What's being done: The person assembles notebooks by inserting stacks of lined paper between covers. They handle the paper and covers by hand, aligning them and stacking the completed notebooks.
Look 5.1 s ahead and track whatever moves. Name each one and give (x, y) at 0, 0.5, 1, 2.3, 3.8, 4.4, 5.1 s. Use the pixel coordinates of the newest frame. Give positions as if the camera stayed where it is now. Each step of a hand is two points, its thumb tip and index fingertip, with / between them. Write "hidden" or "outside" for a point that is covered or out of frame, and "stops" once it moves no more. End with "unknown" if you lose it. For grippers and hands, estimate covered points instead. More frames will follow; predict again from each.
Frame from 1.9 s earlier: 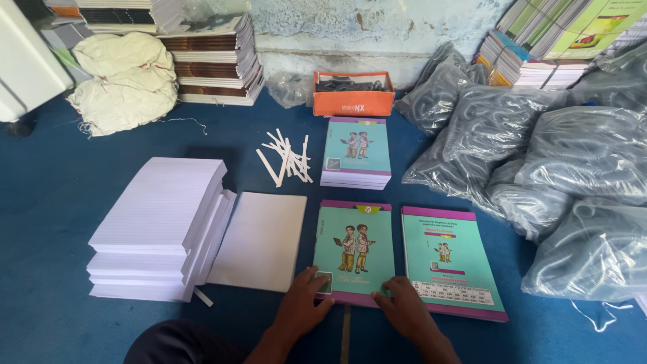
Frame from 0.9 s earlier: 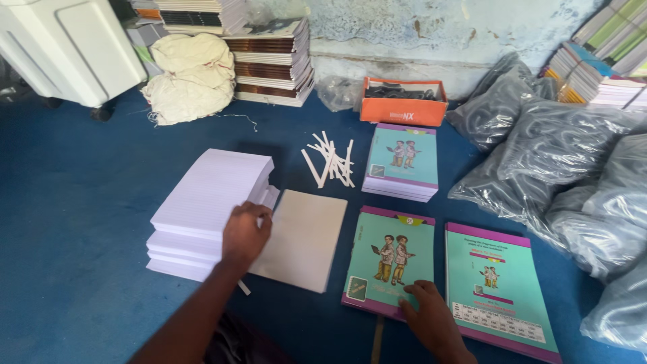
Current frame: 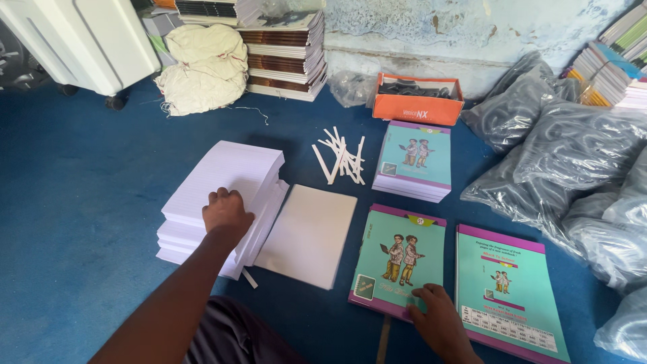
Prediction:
left hand: (250, 219)/(235, 209) (246, 210)/(236, 209) (248, 203)/(238, 204) (238, 207)/(237, 211) (243, 206)/(240, 207) (260, 203)/(244, 198) (254, 188)/(250, 185)

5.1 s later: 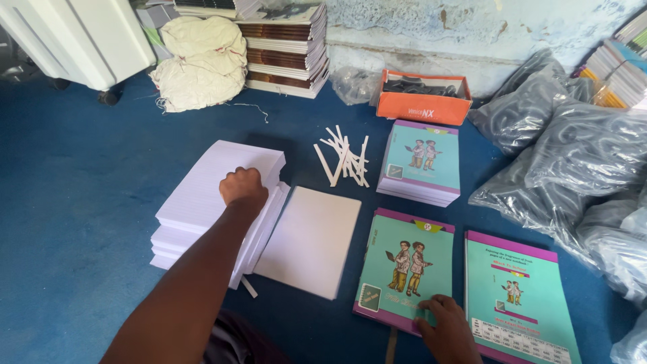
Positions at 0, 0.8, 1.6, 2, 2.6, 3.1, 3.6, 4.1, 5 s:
bundle of lined paper: (221, 183) (222, 183) (216, 181) (215, 179) (216, 179) (227, 177) (245, 155) (341, 187) (413, 277)
left hand: (256, 191)/(252, 187) (262, 190)/(256, 185) (262, 189)/(254, 188) (263, 188)/(255, 189) (234, 171)/(237, 185) (205, 167)/(204, 170) (221, 156)/(213, 171) (312, 191)/(314, 196) (381, 285)/(371, 267)
right hand: (418, 322)/(423, 308) (419, 305)/(425, 292) (278, 171)/(273, 188) (275, 164)/(266, 186) (247, 186)/(266, 186) (250, 193)/(263, 181) (279, 176)/(287, 162) (379, 215)/(384, 194) (448, 308)/(462, 287)

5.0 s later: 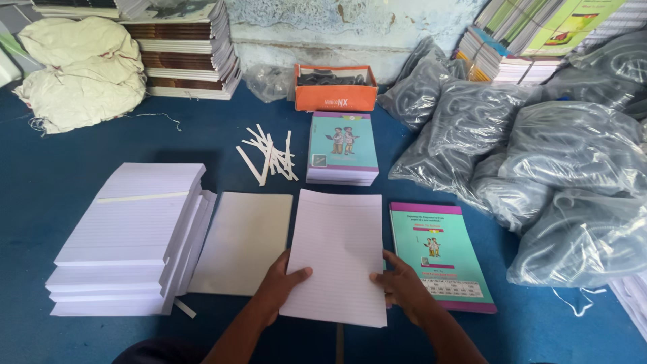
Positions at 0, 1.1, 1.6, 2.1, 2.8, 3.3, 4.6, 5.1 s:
bundle of lined paper: (336, 254) (336, 260) (328, 251) (321, 242) (326, 241) (338, 245) (340, 256) (339, 257)
teal front cover with two students: (347, 252) (347, 252) (347, 252) (349, 253) (409, 223) (441, 214) (346, 253) (344, 255)
left hand: (311, 270)/(300, 256) (313, 274)/(300, 258) (305, 268)/(293, 254) (298, 261)/(287, 247) (304, 257)/(294, 246) (316, 261)/(304, 249) (297, 256)/(303, 257) (295, 256)/(306, 261)
right hand: (371, 275)/(382, 254) (368, 276)/(376, 261) (384, 269)/(391, 279) (376, 281)/(394, 276) (442, 250)/(447, 246) (477, 248)/(475, 244) (384, 275)/(387, 276) (380, 289)/(393, 273)

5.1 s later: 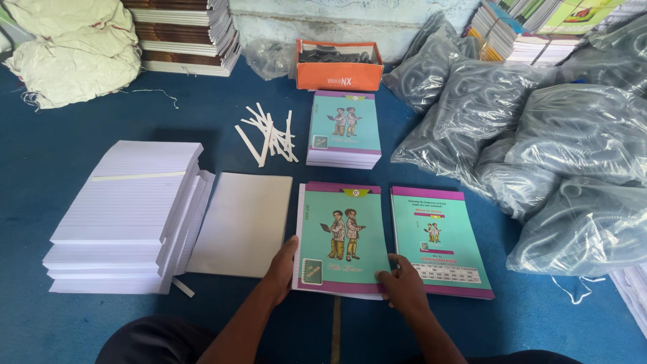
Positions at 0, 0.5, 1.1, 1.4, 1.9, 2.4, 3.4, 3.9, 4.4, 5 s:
teal back cover with printed table: (438, 240) (438, 240) (438, 240) (438, 240) (438, 240) (438, 240) (436, 240) (441, 233) (448, 188) (457, 198)
left hand: (293, 238)/(304, 243) (294, 241)/(303, 243) (294, 240)/(303, 242) (294, 242)/(302, 243) (316, 253)/(306, 237) (315, 255)/(303, 233) stops
right hand: (378, 273)/(392, 257) (374, 275)/(390, 258) (372, 277)/(387, 258) (372, 276)/(386, 258) (371, 277)/(386, 257) (383, 266)/(395, 256) (398, 267)/(416, 254) (425, 246)/(431, 244) (471, 197)/(479, 178) (494, 215)/(499, 202)

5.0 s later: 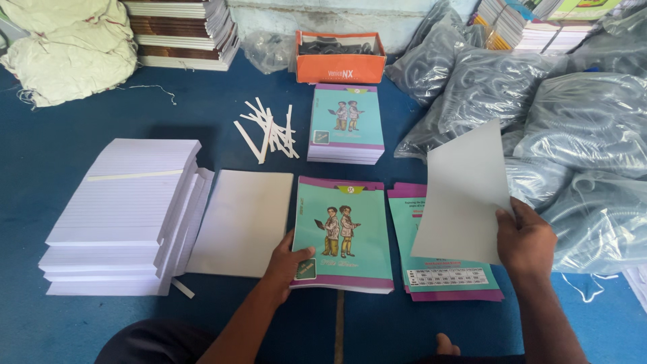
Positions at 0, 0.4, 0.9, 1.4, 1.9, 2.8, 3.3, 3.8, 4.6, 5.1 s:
teal front cover with two students: (342, 233) (339, 230) (316, 206) (319, 215) (341, 227) (347, 226) (344, 230) stops
teal back cover with printed table: (463, 196) (457, 199) (414, 215) (363, 234) (351, 239) hidden hidden hidden hidden hidden
left hand: (313, 250)/(301, 229) (312, 250)/(302, 228) (290, 231)/(286, 213) (293, 238)/(288, 220) (314, 247)/(304, 225) (321, 244)/(307, 222) (321, 245)/(310, 226) (320, 244)/(313, 227) (319, 245)/(312, 229) (289, 239)/(284, 241)
right hand: (502, 212)/(508, 199) (497, 218)/(498, 205) (453, 229)/(451, 223) (403, 248)/(398, 240) (395, 254)/(392, 240) (397, 242)/(384, 243) (382, 247)/(385, 243) (378, 248)/(378, 243) (366, 244)/(375, 247) (367, 247)/(380, 241)

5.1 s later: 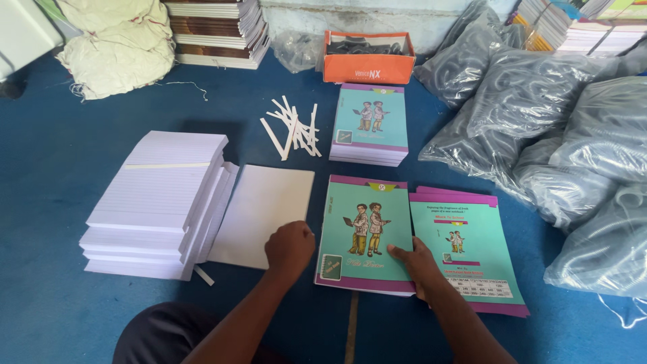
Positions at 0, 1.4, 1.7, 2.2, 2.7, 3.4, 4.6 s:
teal front cover with two students: (367, 232) (367, 232) (368, 232) (367, 231) (367, 232) (366, 232) (368, 217)
clear plastic sheet: (263, 216) (266, 217) (299, 220) (343, 233) (346, 233) (360, 231) (367, 218)
left hand: (311, 235)/(306, 237) (297, 226)/(290, 231) (329, 232)/(322, 236) (382, 250)/(363, 259) (311, 235)/(288, 221) (323, 236)/(313, 226) (330, 187)/(297, 159)
right hand: (390, 247)/(403, 243) (390, 248)/(405, 243) (390, 248)/(409, 243) (388, 246)/(397, 243) (390, 247)/(400, 244) (389, 243)/(401, 246) (399, 216)/(388, 190)

